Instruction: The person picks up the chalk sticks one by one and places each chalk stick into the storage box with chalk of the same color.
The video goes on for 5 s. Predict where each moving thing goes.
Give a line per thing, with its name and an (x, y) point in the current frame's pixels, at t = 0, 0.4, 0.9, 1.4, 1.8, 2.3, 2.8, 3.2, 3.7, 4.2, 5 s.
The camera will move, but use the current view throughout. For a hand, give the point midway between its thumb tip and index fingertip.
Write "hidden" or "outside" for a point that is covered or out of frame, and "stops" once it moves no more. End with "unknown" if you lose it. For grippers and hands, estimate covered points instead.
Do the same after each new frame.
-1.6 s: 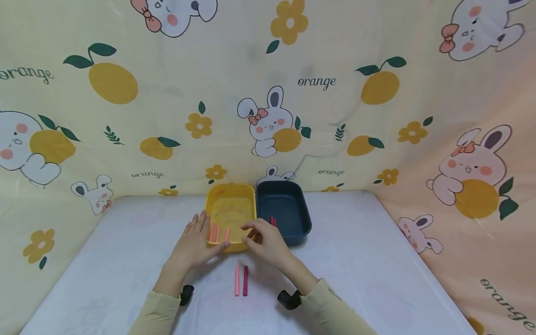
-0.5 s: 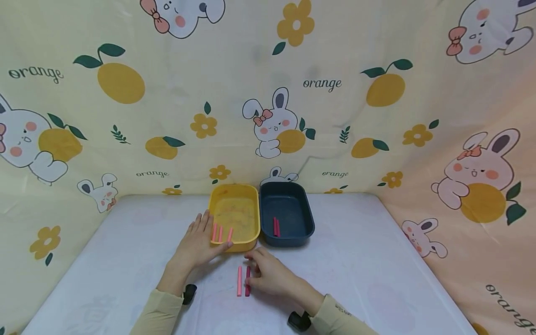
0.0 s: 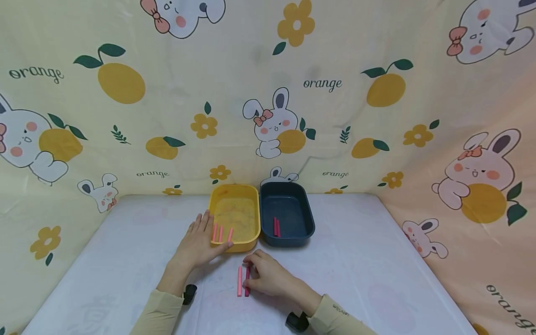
dark red chalk stick: (247, 281) (247, 281) (246, 283) (244, 283) (244, 282) (247, 279) (251, 269) (256, 260) (264, 246) (274, 232) (281, 222)
right hand: (248, 274) (247, 274) (245, 275) (244, 276) (244, 276) (246, 269) (252, 258) (257, 247) (267, 235) (279, 220) (285, 211)

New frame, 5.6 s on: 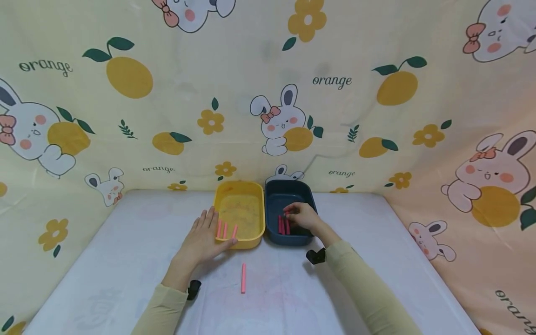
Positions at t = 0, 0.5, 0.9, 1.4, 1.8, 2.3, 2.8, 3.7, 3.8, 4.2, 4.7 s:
right hand: (291, 214) (290, 217) (289, 218) (289, 217) (290, 215) (290, 209) (288, 206) (264, 237) (261, 241) (251, 260) (242, 274)

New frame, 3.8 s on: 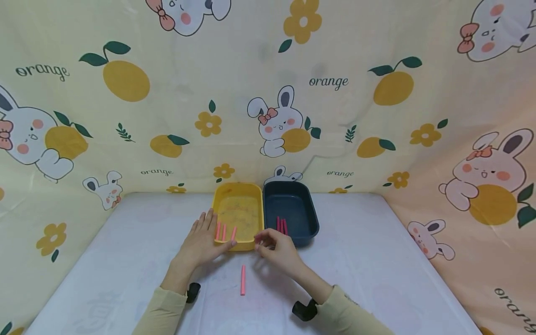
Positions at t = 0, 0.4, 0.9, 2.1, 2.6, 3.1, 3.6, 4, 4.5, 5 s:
pink chalk stick: (243, 280) (243, 280) (242, 279) (241, 278) (242, 278) (245, 267) (246, 245) (244, 232) (243, 225) (242, 231)
right hand: (260, 243) (250, 262) (242, 275) (239, 275) (242, 272) (248, 256) (249, 235) (247, 223) (248, 214) (245, 224)

